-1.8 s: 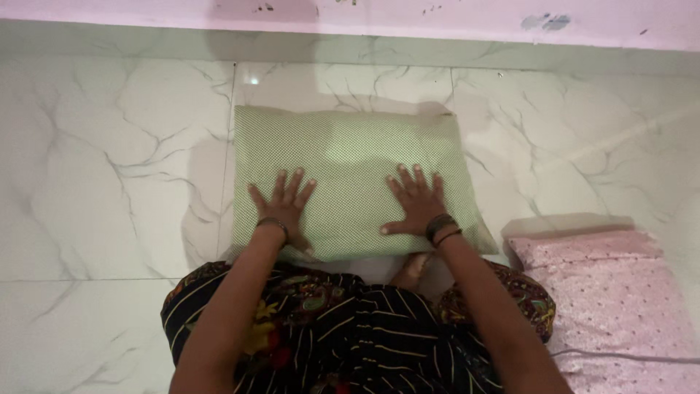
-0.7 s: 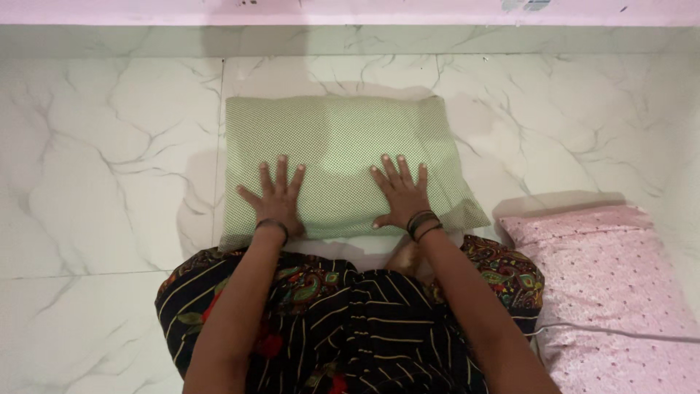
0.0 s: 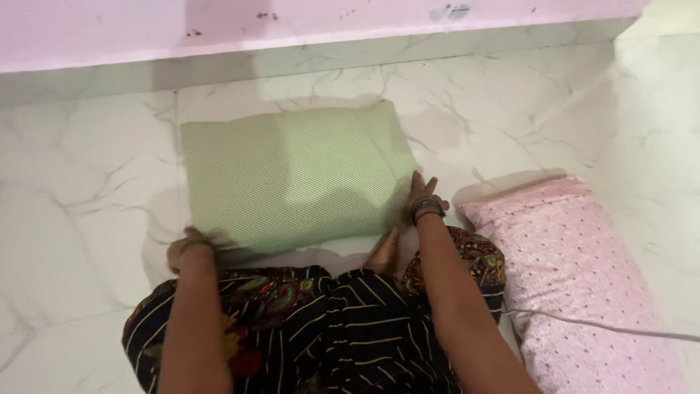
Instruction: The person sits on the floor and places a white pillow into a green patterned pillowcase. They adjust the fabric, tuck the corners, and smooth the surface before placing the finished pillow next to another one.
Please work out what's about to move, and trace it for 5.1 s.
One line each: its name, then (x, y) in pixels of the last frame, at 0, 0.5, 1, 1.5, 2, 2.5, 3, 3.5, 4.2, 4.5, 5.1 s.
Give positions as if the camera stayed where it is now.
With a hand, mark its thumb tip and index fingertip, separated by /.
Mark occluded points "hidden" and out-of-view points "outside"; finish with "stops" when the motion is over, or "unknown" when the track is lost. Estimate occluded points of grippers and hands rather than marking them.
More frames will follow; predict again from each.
green patterned pillow: (297, 178) (309, 182) (316, 185) (312, 185) (313, 184) (318, 192) (311, 186) (308, 185) (312, 183) (306, 169) (307, 180)
left hand: (207, 240)/(188, 223) (283, 192)/(274, 162) (266, 174)/(234, 159) (211, 185)/(185, 177) (286, 129)/(272, 122) (216, 187)/(193, 182) (207, 194)/(182, 187) (262, 249)/(232, 190) (220, 236)/(200, 201) (204, 230)/(169, 217) (169, 247)/(193, 254)
right hand: (405, 216)/(419, 173) (306, 185)/(308, 159) (341, 165)/(356, 141) (395, 147)/(417, 144) (325, 132)/(338, 121) (377, 141)/(395, 132) (411, 175)/(434, 170) (361, 247)/(361, 181) (386, 232)/(392, 167) (396, 189)/(425, 174) (431, 178)/(427, 196)

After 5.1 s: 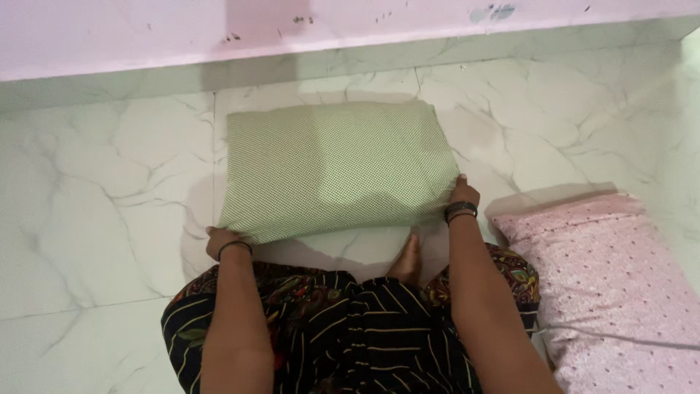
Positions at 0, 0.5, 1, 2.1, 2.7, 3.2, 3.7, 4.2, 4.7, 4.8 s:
green patterned pillow: (337, 170) (339, 162) (343, 159) (338, 182) (337, 178) (340, 177) (338, 181) (334, 127) (329, 151) (335, 158)
left hand: (206, 227)/(227, 235) (197, 227)/(216, 220) (214, 223)/(224, 238) (227, 193)/(227, 199) (222, 163)/(225, 168) (215, 127)/(209, 132) (209, 128)/(211, 132) (178, 172)/(189, 159) (208, 213)/(226, 219) (207, 221)/(227, 224)
right hand: (463, 172)/(458, 190) (470, 168)/(459, 183) (476, 170)/(463, 188) (453, 165)/(453, 175) (445, 138)/(448, 147) (446, 103)/(442, 116) (444, 106)/(449, 116) (498, 143)/(493, 130) (430, 166)/(449, 165) (435, 173)/(450, 177)

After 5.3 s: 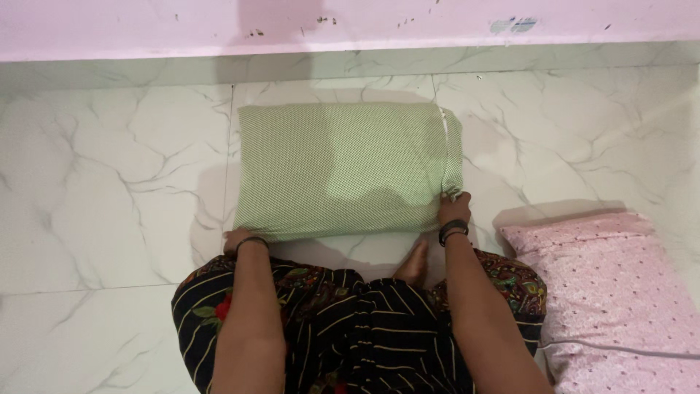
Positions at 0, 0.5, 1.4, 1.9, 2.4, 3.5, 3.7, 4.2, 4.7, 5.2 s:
green patterned pillow: (349, 170) (347, 172) (348, 180) (351, 193) (356, 195) (352, 187) (379, 182) outside outside (646, 205)
left hand: (232, 228)/(240, 235) (226, 224)/(218, 231) (240, 168)/(244, 192) (248, 188)/(246, 205) (224, 147)/(240, 158) (262, 184)/(254, 197) (282, 189)/(272, 190) (301, 199)/(300, 198) (310, 205)/(308, 204) (313, 213)/(308, 210)
right hand: (444, 194)/(458, 197) (439, 195)/(458, 195) (459, 150)/(453, 166) (449, 172)/(461, 183) (487, 135)/(467, 146) (446, 179)/(456, 162) (482, 167)/(493, 152) outside outside (533, 208)/(538, 198)

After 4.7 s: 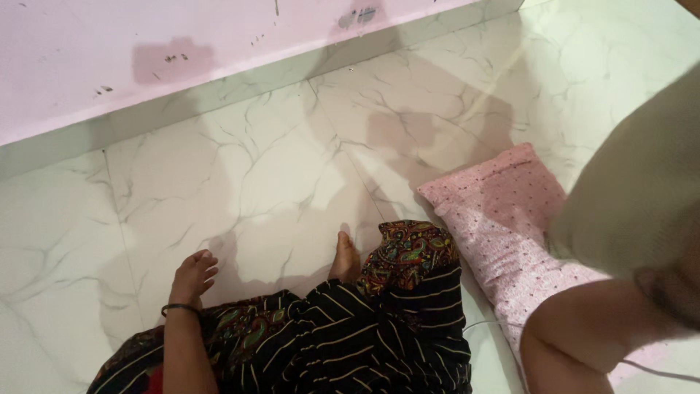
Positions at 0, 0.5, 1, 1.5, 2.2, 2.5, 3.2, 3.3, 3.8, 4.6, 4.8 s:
green patterned pillow: (640, 186) (492, 149) (473, 162) (554, 167) (584, 254) (584, 254) (584, 254) (584, 254) (528, 200) (584, 181) (609, 173)
pink dotted pillow: (514, 235) (514, 235) (514, 235) (514, 235) (514, 235) (503, 282) (457, 231) (457, 235) (455, 229) (480, 219) (452, 206)
left hand: (208, 254)/(209, 253) (215, 261)/(212, 259) (219, 264)/(215, 262) (223, 264)/(217, 261) (237, 271)/(226, 263) (242, 271)/(230, 262) (246, 273)/(235, 264) (247, 275)/(236, 265) (457, 260)/(448, 231) (467, 232)/(456, 223) (435, 205)/(429, 203)
right hand: (605, 129)/(654, 69) (413, 182)/(416, 172) (511, 164)/(508, 167) (625, 197)/(618, 181) (512, 269)/(510, 267) (465, 244)/(482, 228) (447, 221)/(462, 207) (451, 216)/(461, 202) (532, 231)/(513, 217) (641, 252)/(633, 238) (670, 265)/(656, 249)

